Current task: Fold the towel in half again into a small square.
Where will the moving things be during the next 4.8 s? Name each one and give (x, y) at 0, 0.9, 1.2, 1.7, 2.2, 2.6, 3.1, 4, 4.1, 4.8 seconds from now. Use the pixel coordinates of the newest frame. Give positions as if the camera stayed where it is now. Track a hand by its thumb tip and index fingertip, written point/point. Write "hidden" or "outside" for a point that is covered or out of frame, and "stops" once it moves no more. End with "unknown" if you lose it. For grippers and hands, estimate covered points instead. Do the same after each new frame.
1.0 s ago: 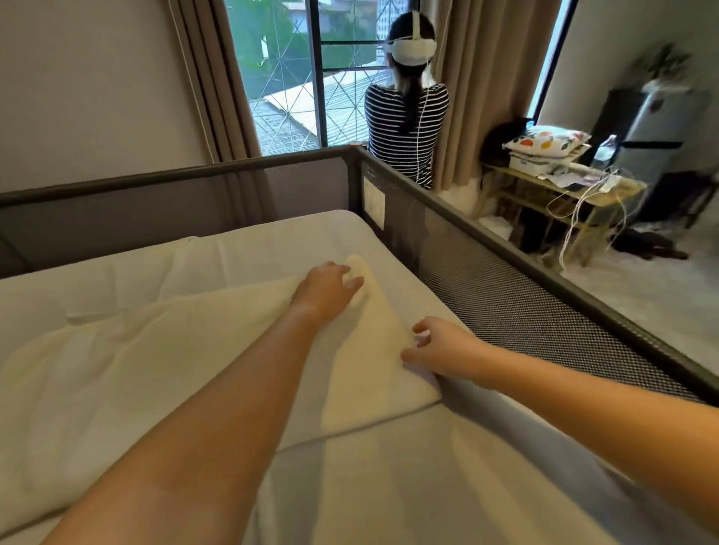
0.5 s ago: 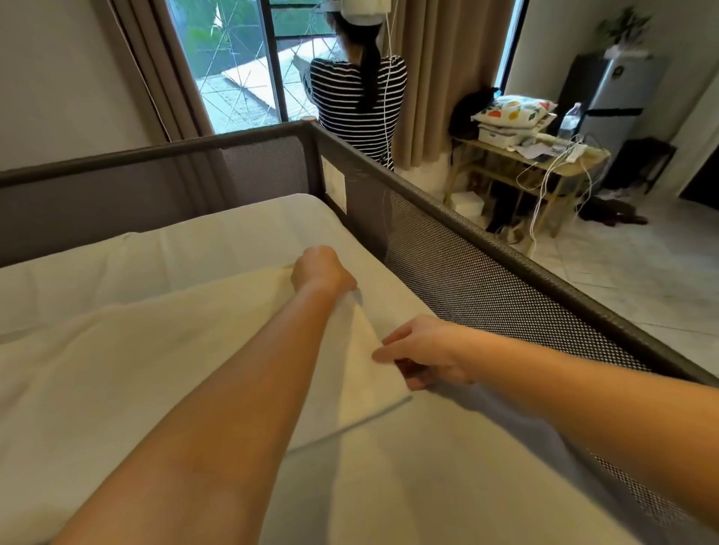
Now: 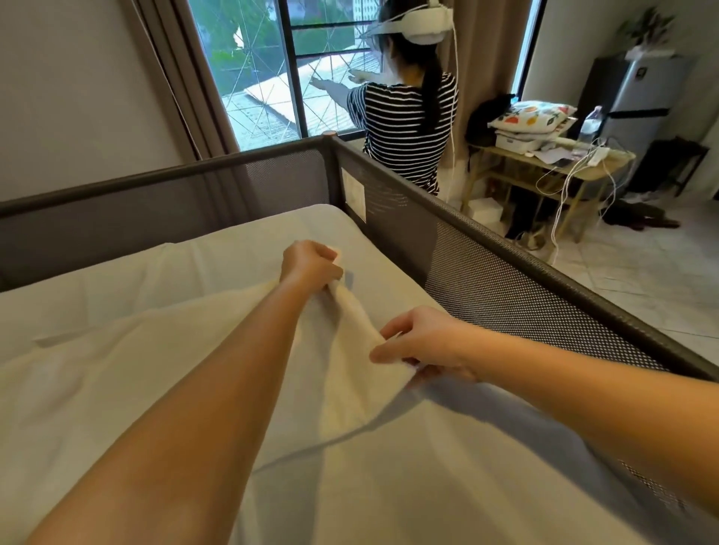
white towel: (202, 365) (148, 383) (125, 372) (119, 386) (122, 392) (93, 413) (104, 406) (105, 406) (108, 403) (97, 404)
left hand: (339, 271)/(332, 257) (100, 298)/(99, 265) (23, 326)/(21, 294) outside outside outside outside (6, 436)/outside (10, 435)/(1, 394) outside
right hand: (374, 358)/(373, 352) (60, 429)/(87, 400) outside outside outside outside/(19, 356) (76, 393)/(126, 338) (57, 411)/(90, 363) (63, 413)/(95, 364) (53, 398)/(70, 348)

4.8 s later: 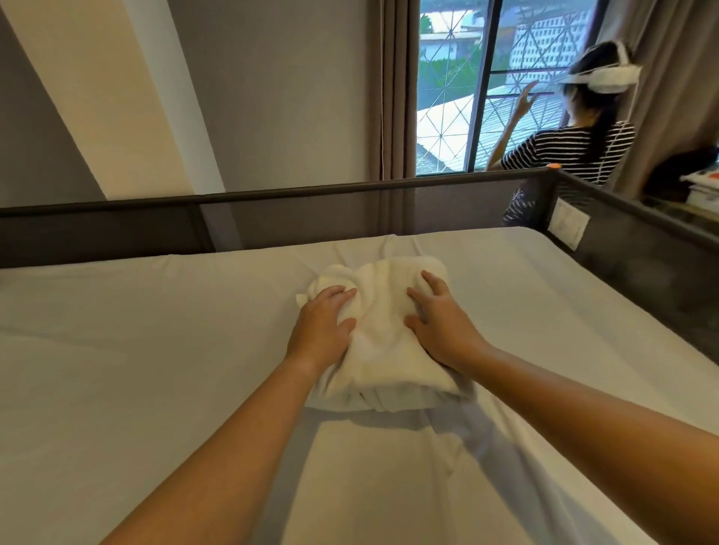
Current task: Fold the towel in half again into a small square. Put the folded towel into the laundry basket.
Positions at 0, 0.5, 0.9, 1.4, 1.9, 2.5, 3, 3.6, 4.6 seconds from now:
white towel: (384, 334) (479, 311) outside hidden hidden hidden outside outside outside
left hand: (352, 317)/(353, 290) (439, 281)/(445, 247) outside unknown
right hand: (405, 315)/(407, 287) (515, 293)/(522, 255) outside unknown

